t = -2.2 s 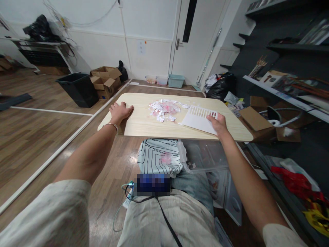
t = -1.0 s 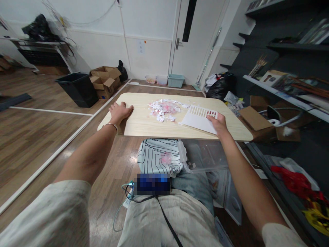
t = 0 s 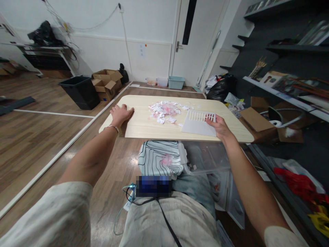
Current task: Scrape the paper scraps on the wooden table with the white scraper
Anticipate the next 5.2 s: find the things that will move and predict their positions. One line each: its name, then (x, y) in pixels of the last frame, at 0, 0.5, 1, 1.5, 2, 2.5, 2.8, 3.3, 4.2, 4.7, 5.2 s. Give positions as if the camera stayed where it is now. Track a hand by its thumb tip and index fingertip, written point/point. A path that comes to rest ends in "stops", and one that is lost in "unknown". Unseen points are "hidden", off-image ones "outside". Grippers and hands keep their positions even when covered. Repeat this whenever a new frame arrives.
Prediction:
right hand: (202, 121)/(207, 117) (203, 121)/(206, 117) (206, 118)/(210, 116) (206, 117)/(211, 115) (202, 117)/(210, 120) (204, 116)/(208, 120) (210, 111)/(208, 120) (210, 109)/(209, 118) (208, 111)/(208, 121) (208, 112)/(210, 121) (205, 113)/(207, 123)

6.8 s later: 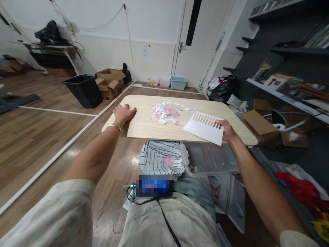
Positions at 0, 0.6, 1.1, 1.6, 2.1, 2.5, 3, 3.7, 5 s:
white slotted plastic scraper: (205, 128) (204, 113) (199, 130) (222, 133) (184, 125) (184, 127) (184, 125) (181, 124) (187, 135)
right hand: (212, 121)/(215, 125) (212, 114)/(212, 112) (212, 134)/(204, 130) (236, 135)/(230, 129) (194, 124)/(191, 123) (193, 127)/(192, 124) (193, 125)/(191, 124) (189, 122)/(186, 124) (192, 138)/(187, 138)

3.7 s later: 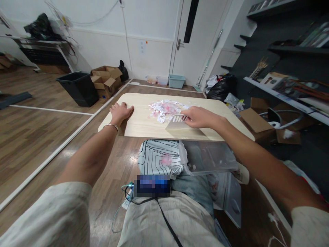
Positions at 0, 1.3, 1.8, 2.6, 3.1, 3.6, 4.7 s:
white slotted plastic scraper: (180, 122) (186, 133) (197, 138) (194, 133) (200, 135) (201, 144) (194, 128)
right hand: (187, 120)/(185, 122) (190, 136)/(186, 136) (205, 140)/(197, 142) (204, 134)/(205, 140) (209, 137)/(208, 142) (205, 146)/(212, 151) (200, 129)/(195, 131)

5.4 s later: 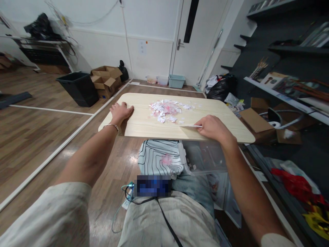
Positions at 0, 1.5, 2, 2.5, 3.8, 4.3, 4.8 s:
white slotted plastic scraper: (192, 126) (198, 122) (186, 132) (196, 137) (193, 129) stops
right hand: (199, 128)/(195, 131) (196, 125)/(209, 127) (194, 133)/(189, 135) (204, 138)/(194, 139) (190, 136)/(203, 133) (192, 137)/(205, 135) (195, 132)/(204, 134)

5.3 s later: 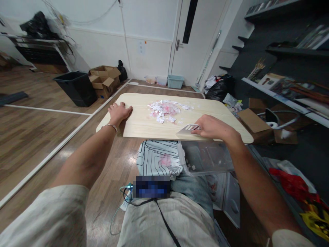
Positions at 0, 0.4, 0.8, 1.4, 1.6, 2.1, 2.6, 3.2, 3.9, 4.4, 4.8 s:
white slotted plastic scraper: (189, 130) (188, 126) (188, 125) (192, 124) (182, 124) (184, 126) (182, 128) (175, 132) (192, 126) (197, 132) (200, 134)
small white paper scrap: hidden hidden hidden hidden hidden hidden hidden hidden (180, 122) (183, 130) (186, 134)
right hand: (193, 132)/(199, 137) (193, 127)/(196, 131) (194, 125)/(194, 129) (192, 126)/(197, 131) (185, 125)/(189, 128) (183, 124)/(183, 122) (181, 126)/(181, 124) (173, 133)/(175, 134) (201, 127)/(192, 124) (202, 134)/(199, 135) (210, 135)/(209, 141)

